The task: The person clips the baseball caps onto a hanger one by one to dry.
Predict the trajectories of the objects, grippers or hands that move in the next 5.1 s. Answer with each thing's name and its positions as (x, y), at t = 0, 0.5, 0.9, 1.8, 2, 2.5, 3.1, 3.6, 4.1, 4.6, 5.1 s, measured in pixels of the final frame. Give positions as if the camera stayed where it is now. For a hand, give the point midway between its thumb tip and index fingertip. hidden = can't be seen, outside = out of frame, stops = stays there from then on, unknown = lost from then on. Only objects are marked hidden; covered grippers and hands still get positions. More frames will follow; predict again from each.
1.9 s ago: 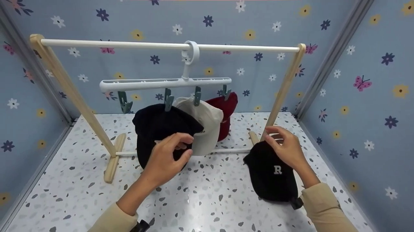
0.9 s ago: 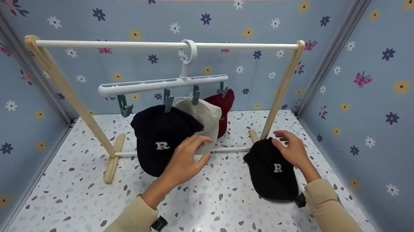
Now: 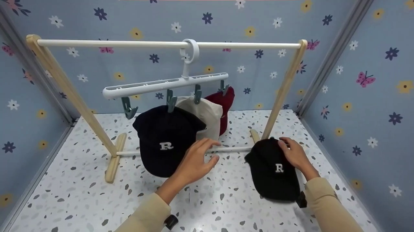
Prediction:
black baseball cap with white R: (272, 169) (272, 169) (273, 170) (268, 175) (266, 177) (261, 180) (247, 178) (241, 177) (236, 178) (230, 179) (224, 181)
right hand: (275, 136) (276, 138) (277, 139) (271, 141) (267, 142) (259, 143) (244, 143) (241, 144) (237, 147) (234, 149) (228, 149)

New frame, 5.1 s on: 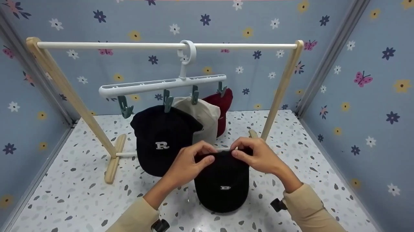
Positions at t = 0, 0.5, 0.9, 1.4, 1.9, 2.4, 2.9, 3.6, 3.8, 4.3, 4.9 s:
black baseball cap with white R: (222, 181) (217, 182) (210, 183) (198, 183) (184, 181) (173, 178) (164, 174) (155, 164) (153, 162) (149, 156) (149, 152)
left hand: (212, 152) (207, 152) (200, 151) (186, 151) (171, 147) (156, 142) (146, 137) (135, 126) (132, 124) (129, 118) (127, 114)
right hand: (227, 149) (222, 150) (216, 149) (203, 150) (189, 148) (176, 145) (166, 140) (156, 130) (153, 127) (150, 121) (148, 116)

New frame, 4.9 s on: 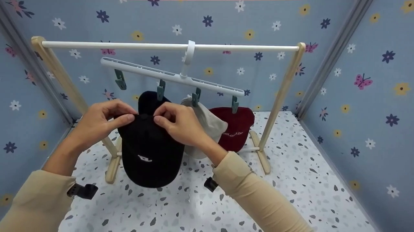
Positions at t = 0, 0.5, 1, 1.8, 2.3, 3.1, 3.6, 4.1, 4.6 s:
black baseball cap with white R: (151, 151) (152, 153) (156, 148) (158, 143) (157, 144) (157, 143) (156, 142) (154, 141) (150, 139)
left hand: (130, 113) (127, 113) (124, 104) (121, 68) (120, 70) (126, 77) (126, 79) stops
right hand: (151, 115) (148, 115) (147, 110) (145, 105) (144, 106) (142, 106) (142, 104) (142, 102) (142, 99)

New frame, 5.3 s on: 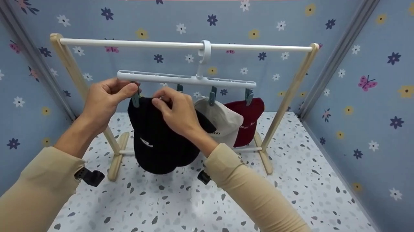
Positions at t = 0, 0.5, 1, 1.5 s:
black baseball cap with white R: (156, 136) (156, 134) (154, 132) (148, 133)
right hand: (149, 97) (150, 100) (159, 105) (179, 109)

